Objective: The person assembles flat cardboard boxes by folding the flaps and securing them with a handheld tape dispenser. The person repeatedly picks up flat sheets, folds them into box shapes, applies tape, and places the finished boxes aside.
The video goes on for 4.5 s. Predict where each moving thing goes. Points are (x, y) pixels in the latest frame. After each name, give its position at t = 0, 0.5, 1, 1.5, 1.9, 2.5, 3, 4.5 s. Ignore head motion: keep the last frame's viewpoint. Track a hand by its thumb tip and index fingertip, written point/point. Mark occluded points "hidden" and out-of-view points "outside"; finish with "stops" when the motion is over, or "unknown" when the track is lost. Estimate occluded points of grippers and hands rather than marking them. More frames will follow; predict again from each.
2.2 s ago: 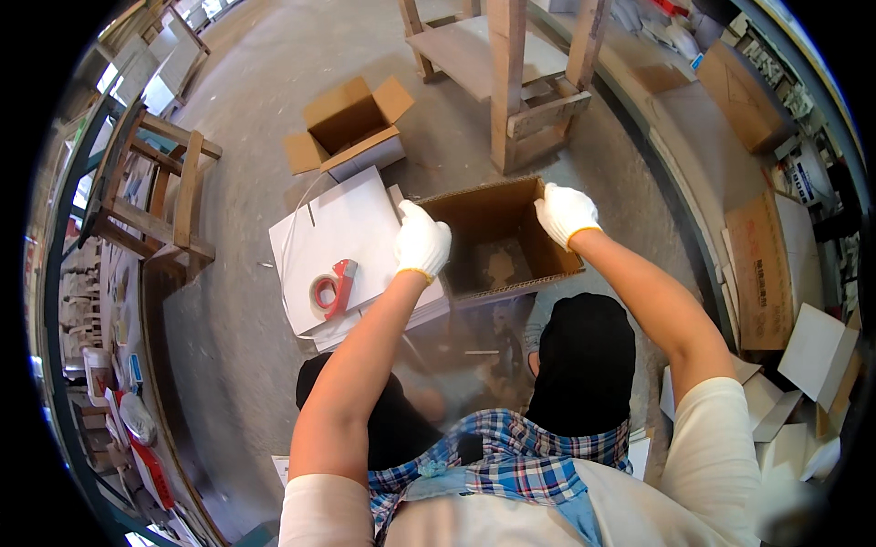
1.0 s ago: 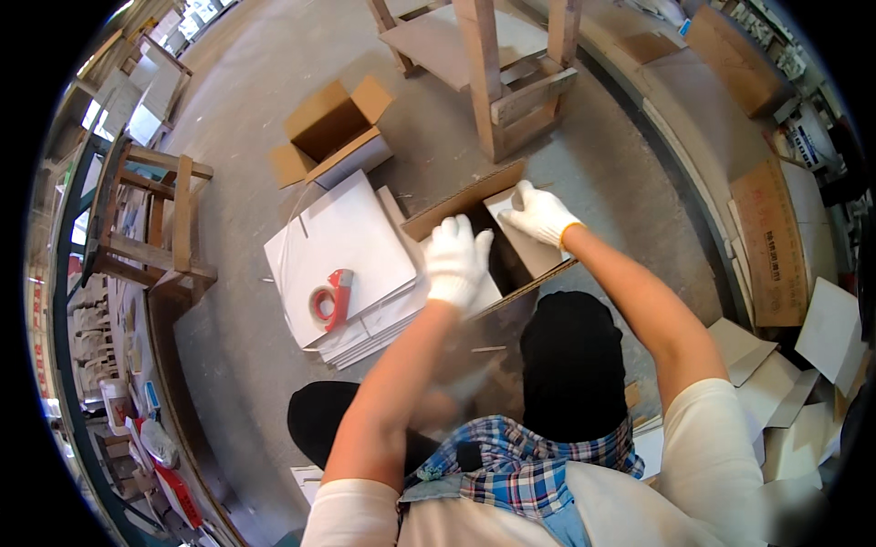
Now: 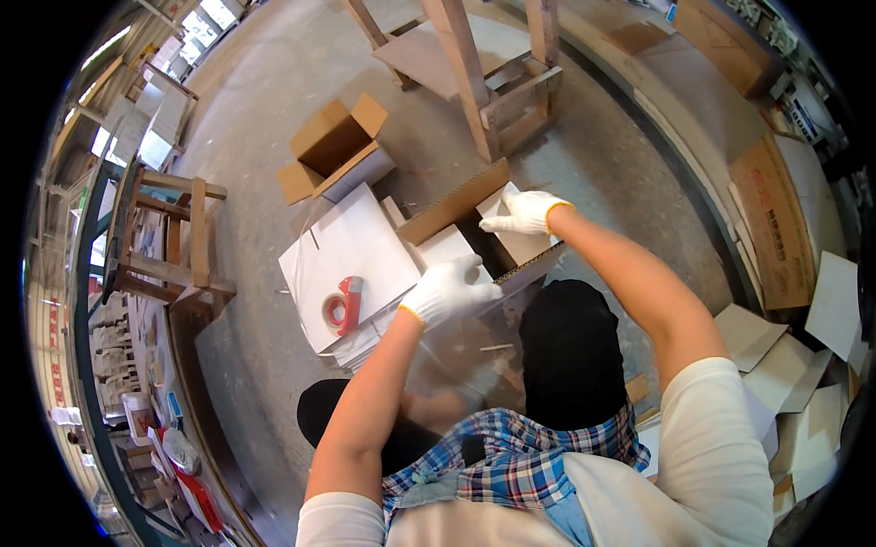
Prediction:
red tape dispenser: (342, 306) (342, 306) (342, 306) (342, 306) (342, 306) (342, 306) (342, 306) (454, 227)
left hand: (497, 291)/(475, 261) (499, 285)/(483, 271) (477, 261)/(475, 234) (460, 215)/(460, 203) (495, 261)/(488, 233) (458, 242)/(439, 224) (463, 248)/(440, 224) (452, 220)/(445, 227)
right hand: (489, 229)/(508, 200) (526, 258)/(519, 228) (502, 240)/(501, 205) (513, 217)/(528, 176) (506, 222)/(508, 193) (510, 222)/(507, 198) (510, 223)/(507, 193) (514, 218)/(513, 191)

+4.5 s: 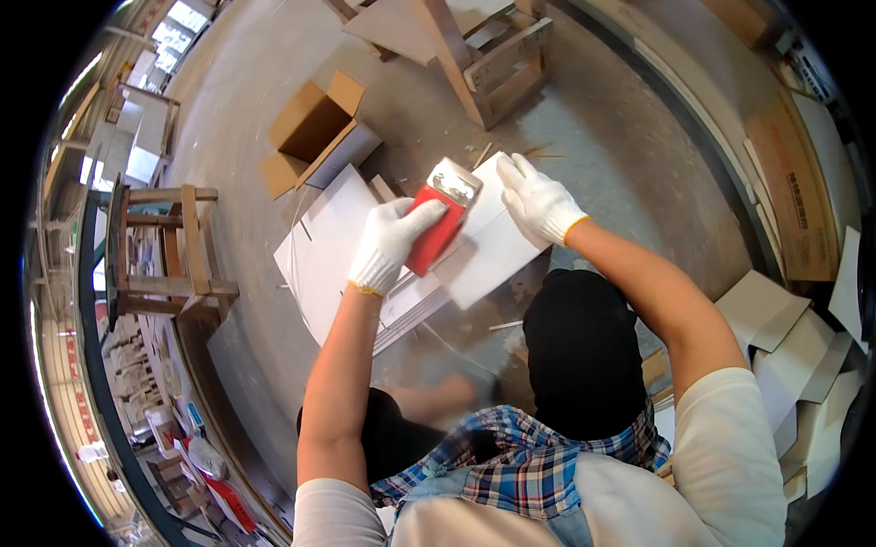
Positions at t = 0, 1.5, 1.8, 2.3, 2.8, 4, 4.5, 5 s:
white cardboard box: (482, 235) (496, 227) (502, 224) (505, 222) (500, 223) (501, 228) (501, 228) (490, 231)
red tape dispenser: (438, 216) (455, 234) (445, 241) (448, 239) (448, 239) (491, 220) (495, 219) (486, 226)
left hand: (437, 205)/(432, 211) (444, 223)/(445, 232) (419, 218)/(429, 239) (426, 216)/(433, 238) (427, 215)/(436, 235) (503, 201)/(461, 223) (503, 202)/(470, 207) (513, 195)/(473, 204)
right hand: (511, 192)/(507, 161) (493, 209)/(478, 213) (480, 206)/(466, 222) (474, 210)/(468, 225) (487, 201)/(481, 226) (537, 175)/(544, 177) (544, 183)/(551, 173) (515, 181)/(522, 183)

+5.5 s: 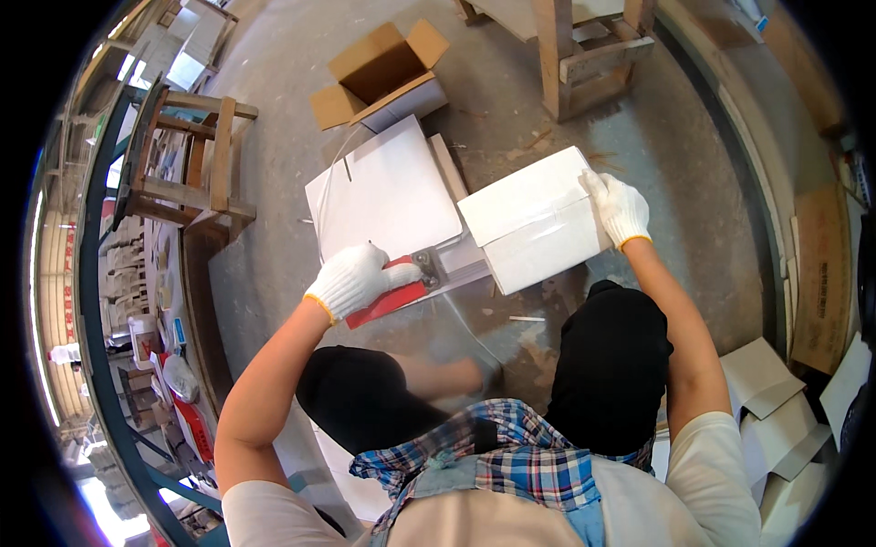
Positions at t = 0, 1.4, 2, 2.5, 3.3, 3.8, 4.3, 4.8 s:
white cardboard box: (534, 220) (529, 222) (536, 224) (555, 173) (559, 173) (563, 182) (554, 185) (568, 169)
red tape dispenser: (390, 289) (366, 225) (369, 234) stops
left hand: (420, 269)/(377, 283) (378, 233)/(368, 229) (466, 235)/(479, 242) (442, 181)/(480, 184) (508, 160)/(491, 178) (480, 172)/(489, 182) (471, 178)/(467, 207) (541, 167)/(501, 170)
right hand: (585, 174)/(595, 188) (584, 172)/(594, 184) (586, 172)/(594, 183) (692, 175)/(650, 169) (609, 178)/(620, 179) (640, 184)/(622, 186) (627, 199)/(612, 202) (602, 262)/(593, 253)

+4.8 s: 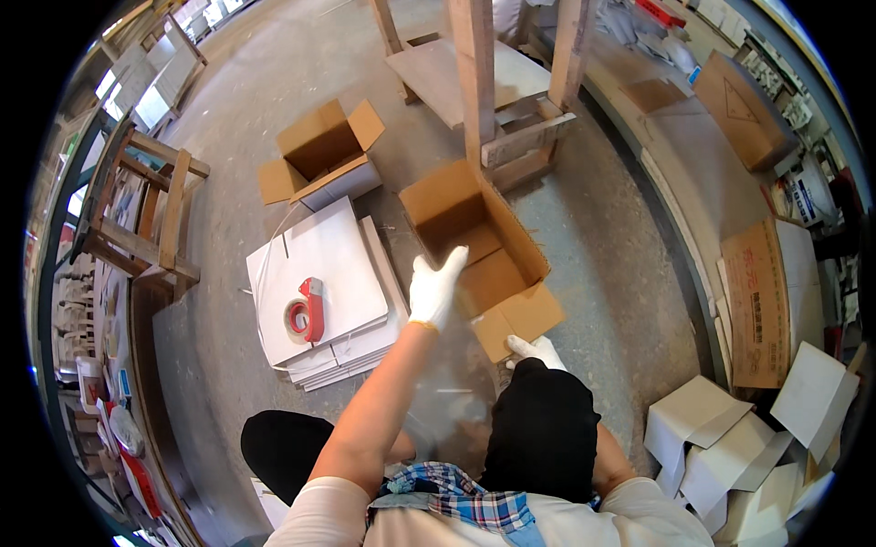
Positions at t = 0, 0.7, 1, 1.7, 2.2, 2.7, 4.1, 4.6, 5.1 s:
white cardboard box: (479, 253) (468, 273) (468, 277) (470, 282) (406, 162) (346, 105) (290, 83) stops
red tape dispenser: (304, 312) (304, 312) (304, 312) (304, 312) (304, 312) (304, 312) (312, 289) (304, 293) (304, 306)
white cardboard box: (315, 278) (315, 278) (315, 278) (315, 278) (315, 278) (315, 278) (332, 261) (350, 230) (343, 200)
left hand: (456, 252)/(422, 254) (430, 265)/(423, 274) (417, 270)/(423, 272) (406, 281)/(405, 297) (225, 287)/(200, 272) (305, 308)/(287, 290) (326, 320)/(314, 317) (305, 307)/(305, 310) (236, 257)/(275, 252)
right hand: (518, 334)/(510, 327) (504, 254)/(519, 247) (524, 247)/(515, 252) (530, 265)/(523, 267) (441, 137)/(434, 141) (312, 141)/(312, 149) (375, 248)/(381, 244) (389, 208)/(399, 207) (443, 273)/(448, 243)

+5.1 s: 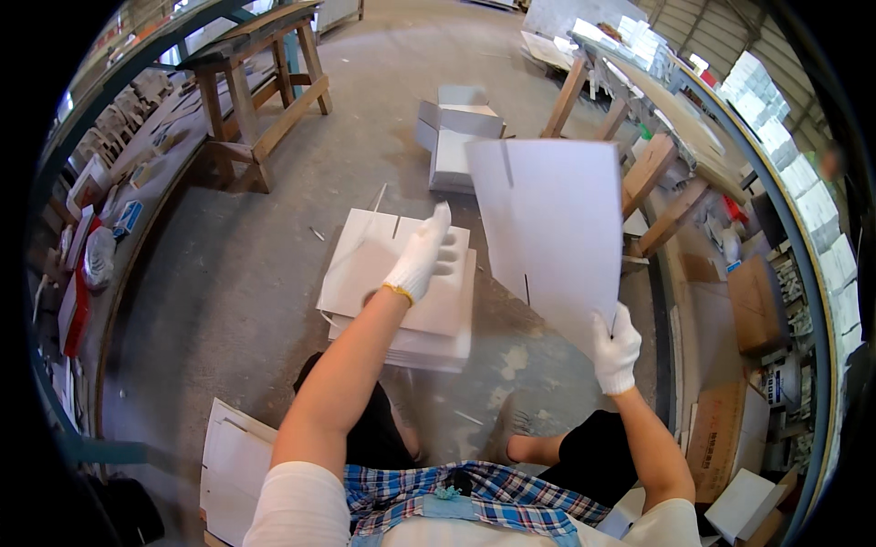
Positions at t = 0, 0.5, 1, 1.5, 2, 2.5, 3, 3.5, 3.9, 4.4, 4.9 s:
red tape dispenser: (394, 282) (387, 292) (379, 301) stops
white cardboard box: (550, 235) (469, 288) (496, 343) (497, 347) (505, 356) (550, 319) (556, 326) (566, 335) (565, 328) (566, 329) (550, 330)
left hand: (441, 210)/(437, 226) (434, 239)/(437, 249) (508, 328)/(490, 331) (508, 337)/(485, 331) (487, 299)/(494, 271) (507, 276)/(493, 259) (515, 329)/(509, 298) (519, 340)/(518, 317) (543, 340)/(545, 295) (529, 328)/(548, 298) (548, 352)/(548, 333)
right hand: (595, 313)/(604, 299) (535, 378)/(535, 342) (491, 358)/(515, 325) (511, 354)/(522, 338) (539, 353)/(535, 343) (607, 338)/(612, 338) (607, 337)/(610, 342) (605, 346)/(608, 347) (588, 348)/(589, 346) (588, 338)/(590, 339) (558, 351)/(587, 332)

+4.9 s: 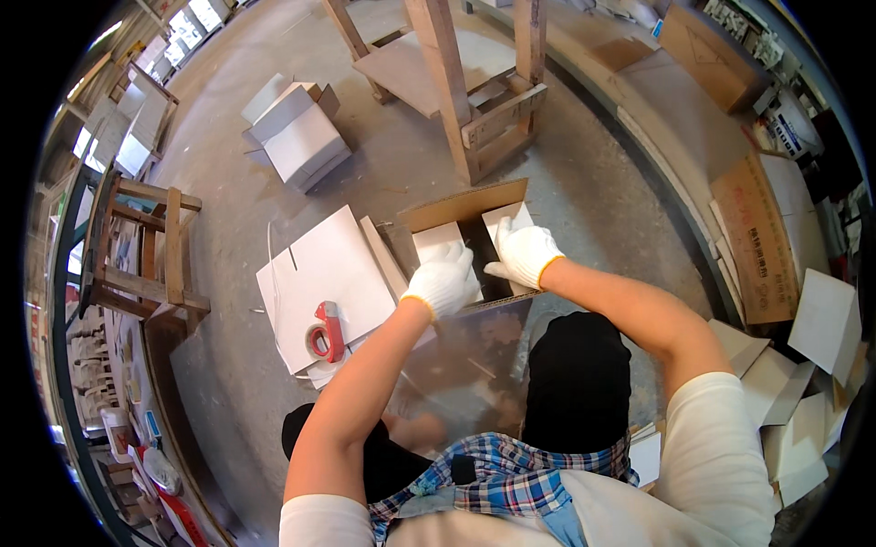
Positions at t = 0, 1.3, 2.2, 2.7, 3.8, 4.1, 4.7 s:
red tape dispenser: (324, 334) (324, 334) (324, 334) (324, 334) (331, 318) (330, 271) (470, 240)
white cardboard box: (472, 249) (476, 244) (486, 247) (478, 255) (491, 254) (483, 256) (484, 256)
left hand: (477, 280)/(468, 257) (476, 250)/(462, 209) (505, 273)/(484, 233) (434, 233)/(426, 221) (338, 321)/(329, 326) (340, 281)/(325, 275) (468, 216)/(461, 236)
right hand: (495, 265)/(517, 220) (516, 223)/(527, 201) (537, 217)/(547, 199) (514, 223)/(524, 194) (512, 278)/(514, 231) stops

